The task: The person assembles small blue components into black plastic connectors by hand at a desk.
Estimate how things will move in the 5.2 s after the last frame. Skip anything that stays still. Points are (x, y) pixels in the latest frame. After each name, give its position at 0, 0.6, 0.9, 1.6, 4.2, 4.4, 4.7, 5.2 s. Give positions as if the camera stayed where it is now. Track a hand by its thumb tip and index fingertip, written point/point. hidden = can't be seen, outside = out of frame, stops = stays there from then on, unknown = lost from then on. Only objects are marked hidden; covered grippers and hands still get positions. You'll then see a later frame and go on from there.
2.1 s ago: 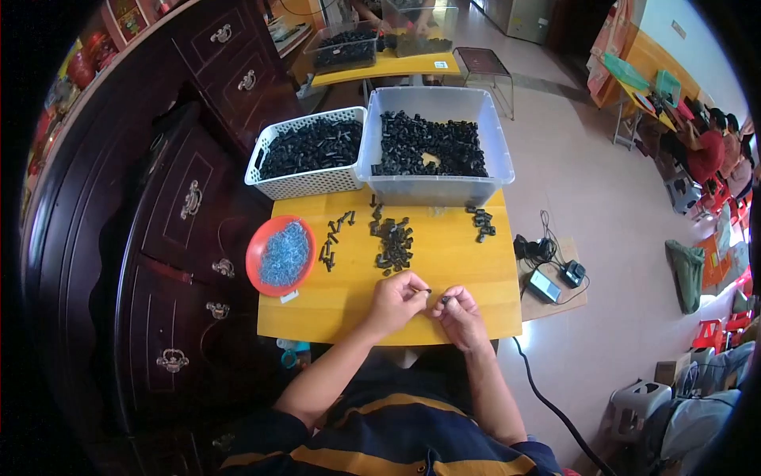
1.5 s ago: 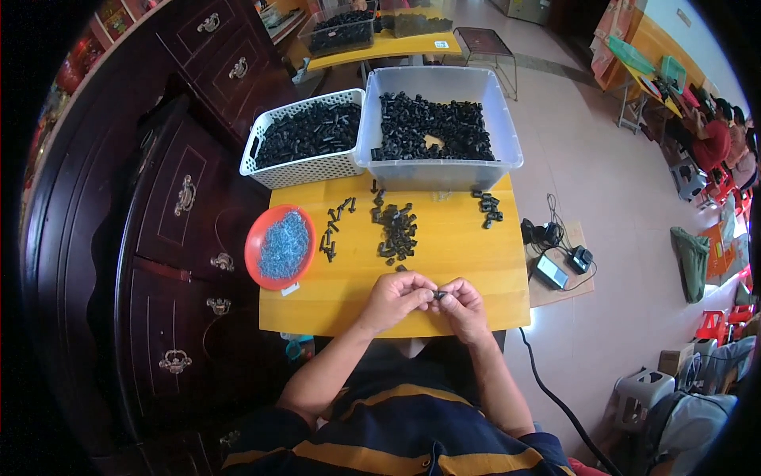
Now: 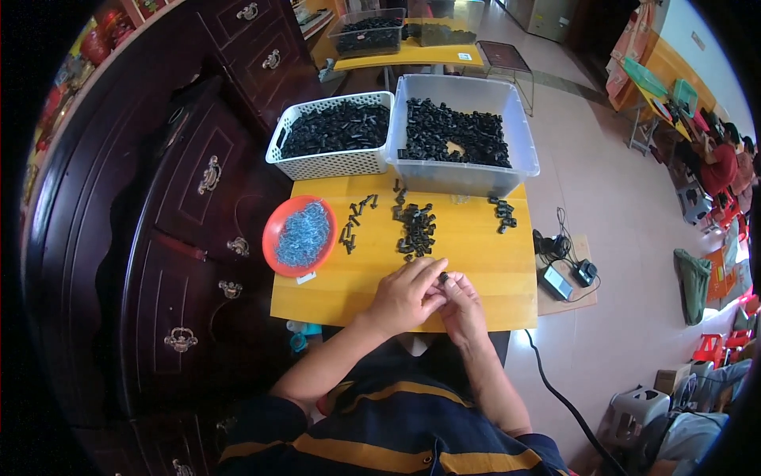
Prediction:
black plastic connector: (444, 278) (423, 272) (400, 259) hidden hidden hidden hidden hidden
left hand: (442, 295)/(444, 264) (429, 280)/(426, 261) (405, 269)/(403, 251) (324, 199)/(327, 189) (398, 380)/(400, 378) unknown
right hand: (450, 280)/(445, 278) (472, 276)/(453, 279) (457, 280)/(444, 284) (436, 291)/(437, 290) (438, 279)/(439, 279) (434, 283)/(435, 283) (433, 296)/(434, 293) (432, 295)/(434, 293)

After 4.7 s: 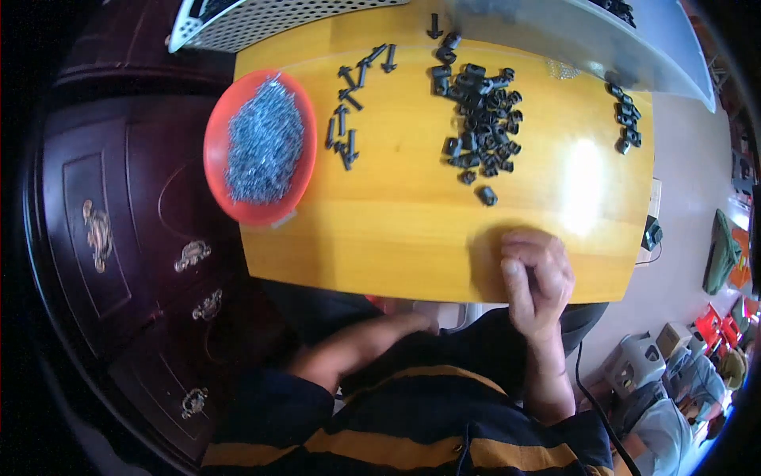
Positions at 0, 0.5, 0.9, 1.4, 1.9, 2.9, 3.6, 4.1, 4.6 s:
black plastic connector: (486, 195) (486, 195) (486, 191) (487, 186) (505, 194) (541, 212) (547, 213) (540, 219) (550, 215)
right hand: (509, 258)/(512, 254) (507, 255)/(511, 252) (508, 241)/(511, 240) (478, 186)/(492, 171) (535, 198)/(535, 194) (534, 214)/(533, 198) (541, 211)/(541, 193) (538, 215)/(537, 200) (539, 211)/(544, 197)

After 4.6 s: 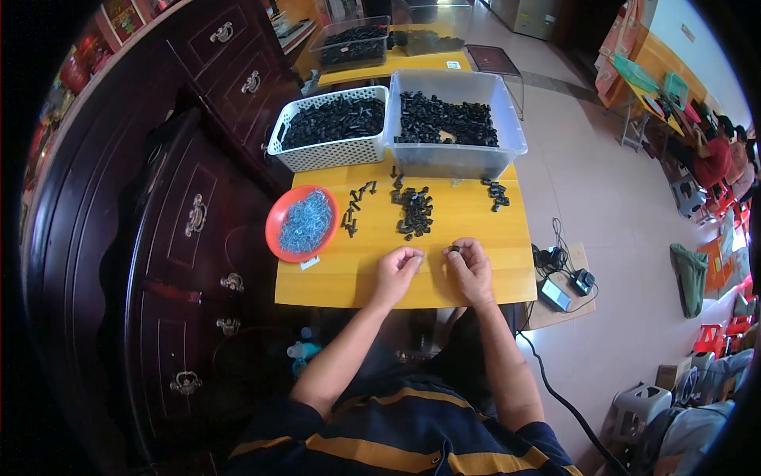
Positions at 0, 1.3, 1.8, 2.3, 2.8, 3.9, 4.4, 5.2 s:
black plastic connector: (454, 249) (443, 259) (442, 261) (440, 265) (450, 259) (454, 256) (448, 259) (442, 261)
left hand: (420, 258)/(422, 256) (430, 263)/(431, 261) (433, 261)/(433, 258) (438, 266)/(436, 259) (414, 251)/(412, 243) (433, 257)/(433, 251) (441, 254)/(441, 251) (439, 260)/(440, 258)
right hand: (452, 253)/(453, 246) (447, 261)/(444, 256) (445, 262)/(442, 257) (444, 266)/(439, 263) (457, 258)/(452, 254) (460, 255)/(457, 251) (456, 259)/(452, 257) (442, 263)/(443, 261)

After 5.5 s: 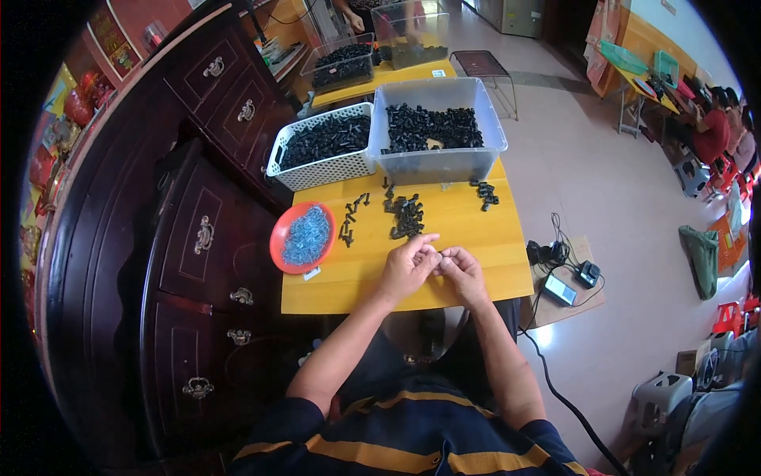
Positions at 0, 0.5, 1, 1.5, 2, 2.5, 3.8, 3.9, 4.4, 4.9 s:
black plastic connector: (441, 255) (445, 253) (451, 260) (363, 176) hidden hidden hidden hidden hidden hidden
black plastic connector: hidden hidden hidden hidden hidden (423, 238) (477, 219) (479, 219) (478, 245) hidden
left hand: (440, 257)/(438, 240) (446, 259)/(446, 242) (450, 264)/(450, 247) (385, 281)/(384, 275) (384, 281)/(385, 277) (381, 278)/(383, 276) (440, 201)/(441, 190) (440, 201)/(441, 190) (444, 213)/(443, 208) (446, 234)/(443, 233)
right hand: (443, 260)/(441, 258) (455, 251)/(446, 251) (460, 258)/(451, 259) (369, 184)/(370, 174) (419, 218)/(418, 212) (430, 242)/(428, 236) (478, 223)/(483, 220) (478, 224)/(483, 221) (473, 251)/(482, 243) (476, 253)/(471, 252)

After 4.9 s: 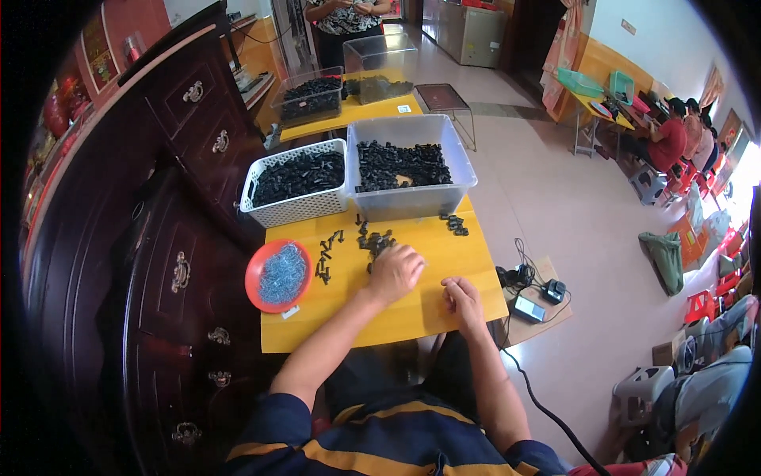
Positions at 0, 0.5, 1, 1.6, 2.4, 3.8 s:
left hand: (422, 266)/(419, 265) (413, 316)/(412, 311) (400, 312)/(398, 314) (399, 299)/(398, 306) (397, 297)/(396, 286) (397, 302)/(401, 312)
right hand: (451, 282)/(446, 282) (422, 302)/(417, 311) (411, 316)/(411, 320) (410, 302)/(409, 308) (403, 294)/(403, 300) (419, 316)/(422, 317)

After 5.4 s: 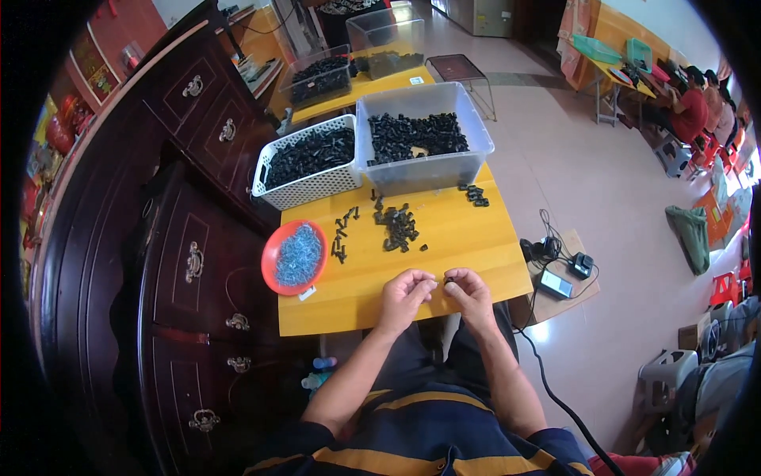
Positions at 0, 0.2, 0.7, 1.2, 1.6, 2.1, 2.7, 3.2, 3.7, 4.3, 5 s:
small black plastic insert: (423, 248) (423, 248) (423, 248) (423, 248) (423, 248) (426, 261) (429, 277) (433, 281) (434, 285) hidden hidden
left hand: (430, 282)/(432, 281) (436, 279)/(437, 276) (433, 280)/(433, 277) (439, 284)/(446, 274) (425, 263)/(424, 245) (427, 264)/(422, 261) (426, 277)/(430, 274) (430, 282)/(432, 279) (432, 286)/(434, 284) (432, 286)/(432, 286) (448, 278)/(449, 260)
right hand: (448, 285)/(448, 275) (445, 286)/(445, 278) (440, 288)/(439, 280) (446, 283)/(442, 278) (456, 279)/(453, 272) (457, 276)/(452, 270) (448, 283)/(445, 278) (445, 285)/(442, 282) (441, 289)/(439, 287) (438, 289)/(439, 288) (457, 271)/(449, 271)

